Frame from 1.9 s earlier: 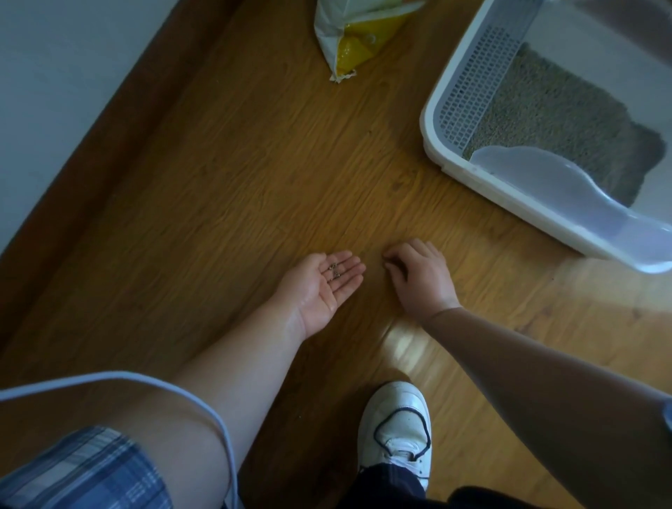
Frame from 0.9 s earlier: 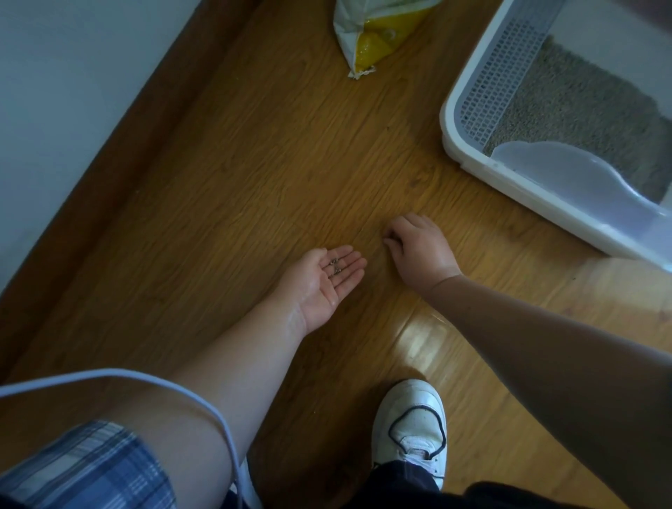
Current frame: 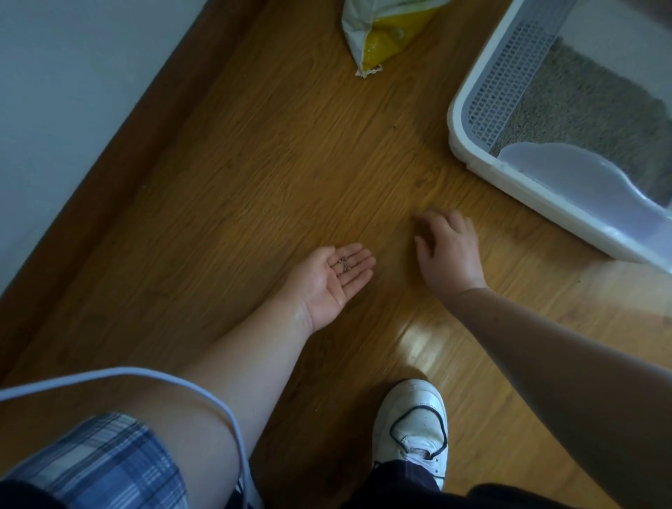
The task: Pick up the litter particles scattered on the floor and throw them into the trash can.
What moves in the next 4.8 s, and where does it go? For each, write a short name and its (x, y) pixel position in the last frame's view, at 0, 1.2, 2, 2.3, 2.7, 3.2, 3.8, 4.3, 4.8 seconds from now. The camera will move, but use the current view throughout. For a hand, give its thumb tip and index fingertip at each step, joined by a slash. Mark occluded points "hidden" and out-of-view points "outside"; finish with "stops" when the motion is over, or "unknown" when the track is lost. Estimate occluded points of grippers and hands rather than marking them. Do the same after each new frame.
small gray cat litter particles: (345, 264) (284, 254) (258, 246) (259, 243) (272, 243) (288, 236) (304, 258) (323, 270) (317, 271)
left hand: (336, 252)/(361, 254) (272, 244)/(300, 242) (246, 237)/(276, 232) (245, 234)/(275, 229) (260, 234)/(288, 229) (277, 227)/(305, 223) (293, 245)/(320, 245) (317, 254)/(342, 256) (310, 258)/(334, 259)
right hand: (423, 236)/(422, 214) (342, 344)/(319, 307) (312, 320)/(295, 278) (307, 366)/(277, 337) (314, 311)/(294, 275) (361, 282)/(343, 258) (365, 228)/(364, 223) (354, 262)/(341, 253) (378, 254)/(380, 252)

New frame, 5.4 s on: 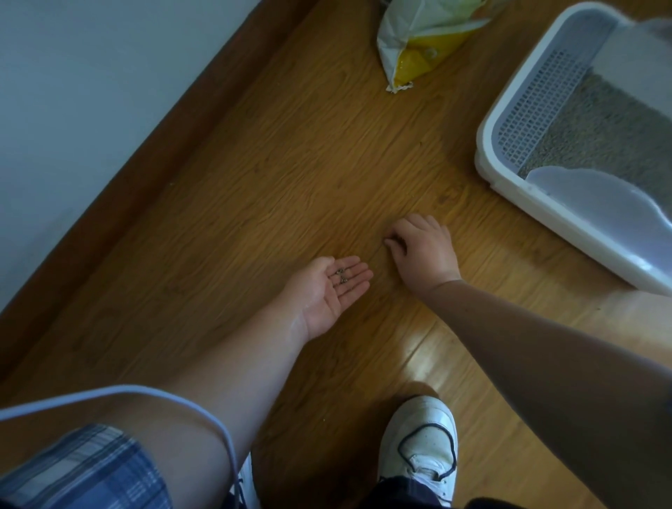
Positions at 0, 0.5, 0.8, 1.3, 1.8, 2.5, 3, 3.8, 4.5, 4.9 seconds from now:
small gray cat litter particles: (342, 276) (345, 272) (340, 271) (341, 266) (343, 251) (337, 213) (335, 238) (343, 252) (368, 266) (366, 266)
left hand: (334, 262)/(360, 265) (338, 258)/(363, 261) (333, 256)/(358, 258) (332, 254)/(358, 256) (334, 239)/(360, 242) (329, 199)/(354, 201) (327, 223)/(351, 224) (337, 239)/(361, 240) (362, 253)/(385, 256) (360, 252)/(384, 257)
right hand: (392, 239)/(391, 239) (365, 258)/(359, 257) (388, 230)/(386, 226) (379, 230)/(379, 232) (394, 240)/(382, 231) (397, 227)/(396, 190) (441, 231)/(423, 199) (397, 222)/(397, 225) (437, 241)/(433, 226) (419, 228)/(416, 221)

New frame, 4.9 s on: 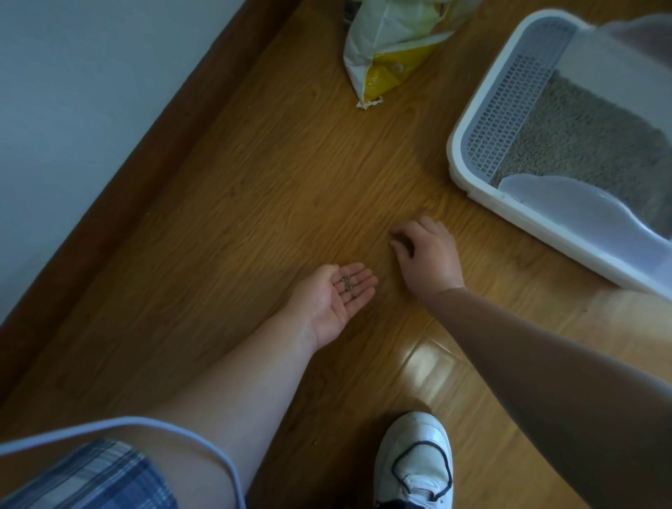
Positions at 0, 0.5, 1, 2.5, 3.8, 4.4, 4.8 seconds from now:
small gray cat litter particles: (346, 283) (351, 282) (351, 283) (350, 272) (334, 280) (335, 282) (329, 288)
left hand: (340, 270)/(364, 273) (343, 269)/(368, 271) (346, 270)/(369, 272) (344, 260)/(369, 261) (328, 267)/(352, 268) (329, 269)/(353, 271) (323, 276)/(347, 277)
right hand: (398, 241)/(395, 234) (377, 265)/(369, 261) (423, 275)/(426, 241) (387, 218)/(389, 211) (372, 271)/(368, 233) (387, 263)/(387, 267) (385, 268)/(385, 267)

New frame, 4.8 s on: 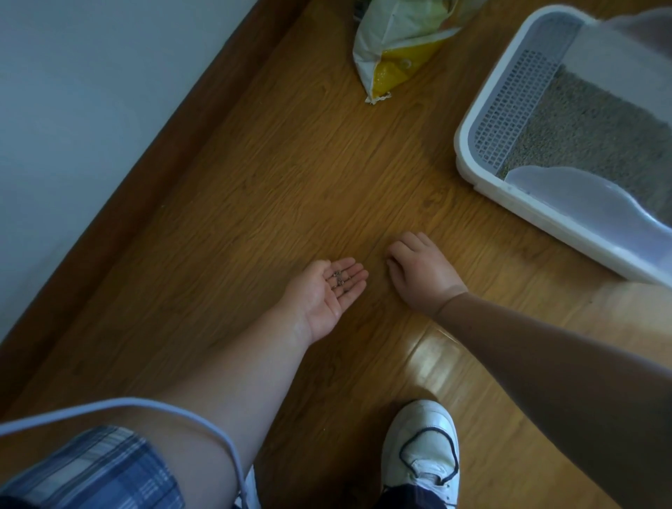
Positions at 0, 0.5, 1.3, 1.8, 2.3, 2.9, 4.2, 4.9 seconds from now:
small gray cat litter particles: (338, 278) (345, 281) (345, 293) (327, 296) (340, 300) (281, 197) hidden hidden
left hand: (332, 266)/(355, 267) (338, 268)/(362, 270) (340, 281)/(362, 282) (322, 284)/(343, 283) (340, 286)/(358, 290) (261, 173)/(302, 173) unknown
right hand: (392, 259)/(392, 258) (388, 261)/(388, 262) (401, 273)/(398, 275) (411, 280)/(417, 280) (362, 292)/(344, 286) (435, 244)/(430, 177) unknown

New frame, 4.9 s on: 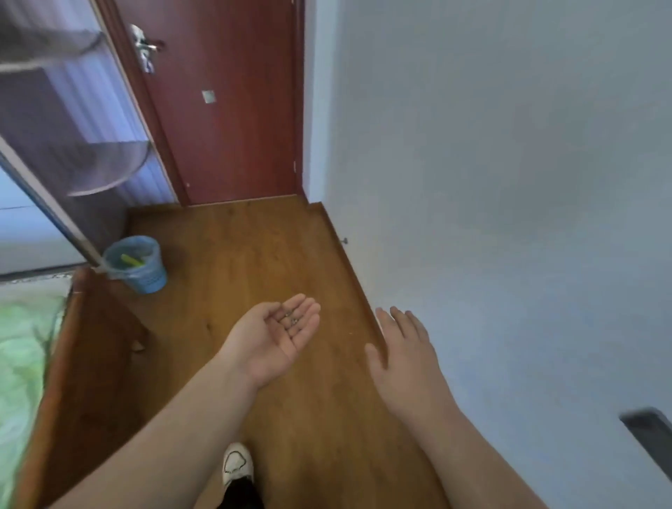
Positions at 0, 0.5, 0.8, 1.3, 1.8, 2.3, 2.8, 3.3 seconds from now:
small gray cat litter particles: (291, 319) (158, 195) (151, 162) (111, 165) (81, 189) (129, 246) hidden hidden
left hand: (283, 311)/(306, 304) (152, 189)/(169, 183) (148, 157)/(159, 153) (106, 162)/(113, 157) (77, 190)/(84, 184) (121, 244)/(130, 242) (112, 256)/(129, 254) (105, 252)/(123, 248)
right hand: (371, 336)/(380, 302) (222, 187)/(230, 171) (216, 155)/(217, 142) (154, 139)/(148, 132) (114, 162)/(111, 158) (145, 226)/(141, 224) (137, 236)/(132, 237) (132, 238)/(135, 239)

